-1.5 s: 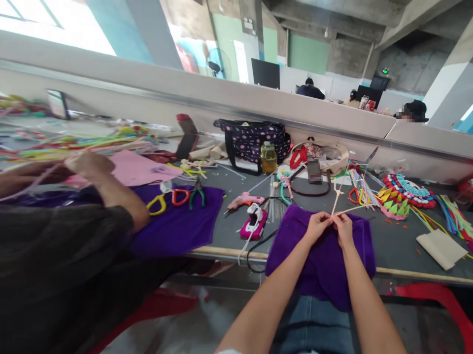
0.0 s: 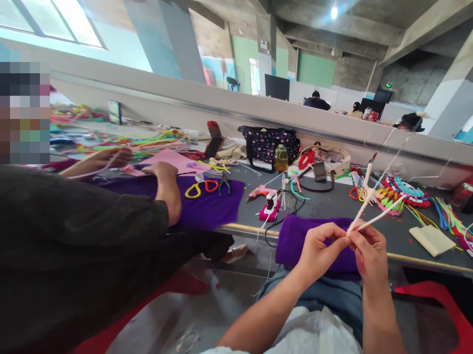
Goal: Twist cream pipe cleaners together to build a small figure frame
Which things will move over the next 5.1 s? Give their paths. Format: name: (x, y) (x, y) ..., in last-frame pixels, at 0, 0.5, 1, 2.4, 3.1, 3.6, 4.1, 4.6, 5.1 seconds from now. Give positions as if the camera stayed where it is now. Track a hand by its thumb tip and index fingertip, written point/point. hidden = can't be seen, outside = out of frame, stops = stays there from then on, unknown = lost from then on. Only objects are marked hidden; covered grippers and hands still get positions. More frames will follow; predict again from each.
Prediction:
cream pipe cleaner and wire figure frame: (370, 194) (369, 197) (378, 200) (363, 194) (344, 195) (340, 197) (339, 199) (342, 200) (336, 201)
left hand: (354, 240)/(350, 245) (354, 247)/(348, 247) (357, 254)/(354, 256) (356, 250)/(351, 248) (351, 235)/(344, 236) (351, 233)/(343, 236) (349, 228)/(342, 229) (348, 229)/(345, 232) (347, 227)/(342, 229)
right hand: (352, 233)/(352, 235) (352, 237)/(352, 243) (356, 242)/(356, 243) (354, 236)/(354, 241) (347, 237)/(348, 242) (347, 237)/(348, 242) (345, 236)/(344, 238) stops

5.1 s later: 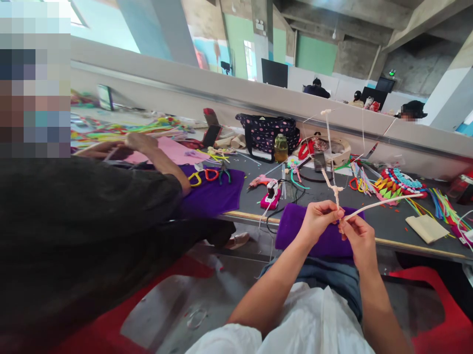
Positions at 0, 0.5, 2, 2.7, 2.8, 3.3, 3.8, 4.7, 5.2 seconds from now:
cream pipe cleaner and wire figure frame: (336, 190) (338, 180) (326, 138) (337, 137) (335, 137) (336, 136) (336, 134) (336, 135) (332, 135)
left hand: (346, 214)/(341, 216) (344, 205)/(342, 205) (328, 148)/(327, 152) (333, 156)/(329, 159) (333, 156)/(329, 158) (332, 154)/(331, 157) (333, 151)/(333, 155) stops
right hand: (342, 222)/(341, 224) (340, 212)/(340, 215) (327, 157)/(327, 159) (331, 155)/(332, 157) (331, 155)/(332, 157) (333, 154)/(331, 157) stops

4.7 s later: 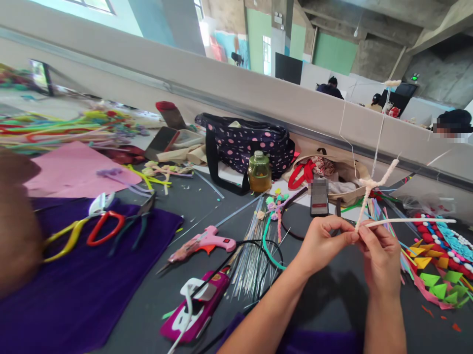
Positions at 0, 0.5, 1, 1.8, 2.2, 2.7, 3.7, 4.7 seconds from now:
cream pipe cleaner and wire figure frame: (369, 185) (360, 183) (368, 186) (371, 187) (367, 184) (372, 187) (335, 178) (320, 179)
left hand: (364, 236)/(361, 240) (368, 239)/(360, 238) (361, 232)/(357, 235) (363, 235)/(360, 236) (366, 236)/(355, 237) (364, 237)/(357, 239) (343, 220)/(343, 209) (340, 217)/(336, 209)
right hand: (362, 228)/(359, 229) (361, 225)/(361, 229) (359, 226)/(358, 225) (362, 224)/(360, 226) (359, 224)/(359, 227) (359, 227)/(360, 231) (356, 223)/(352, 222) (342, 229)/(339, 232)

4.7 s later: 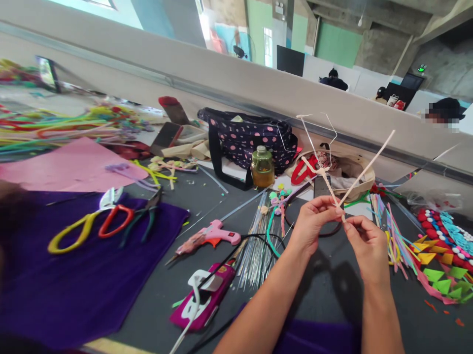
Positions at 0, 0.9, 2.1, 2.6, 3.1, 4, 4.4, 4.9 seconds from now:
cream pipe cleaner and wire figure frame: (323, 173) (345, 178) (365, 183) (367, 183) (364, 182) (358, 182) (363, 182) (363, 183)
left hand: (344, 211)/(339, 203) (357, 224)/(355, 210) (363, 230)/(359, 234) (358, 225)/(361, 230) (368, 230)/(363, 236) (365, 228)/(360, 231) (365, 228)/(360, 234) (361, 227)/(355, 228)
right hand: (345, 223)/(342, 226) (359, 219)/(355, 215) (363, 217)/(360, 219) (363, 218)/(359, 217) (364, 219)/(360, 225) stops

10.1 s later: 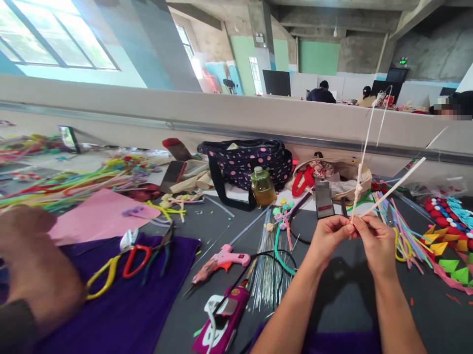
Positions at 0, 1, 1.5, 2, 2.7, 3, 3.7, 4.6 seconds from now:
cream pipe cleaner and wire figure frame: (358, 188) (356, 189) (356, 190) (348, 191) (347, 194) (349, 195) (358, 191) (352, 188)
right hand: (356, 219)/(353, 228) (356, 220)/(354, 220) (356, 221)/(354, 222) (356, 222)/(355, 225) (357, 221)/(356, 225) (356, 221)/(355, 224) (358, 219)/(358, 221) (366, 221)/(363, 220)

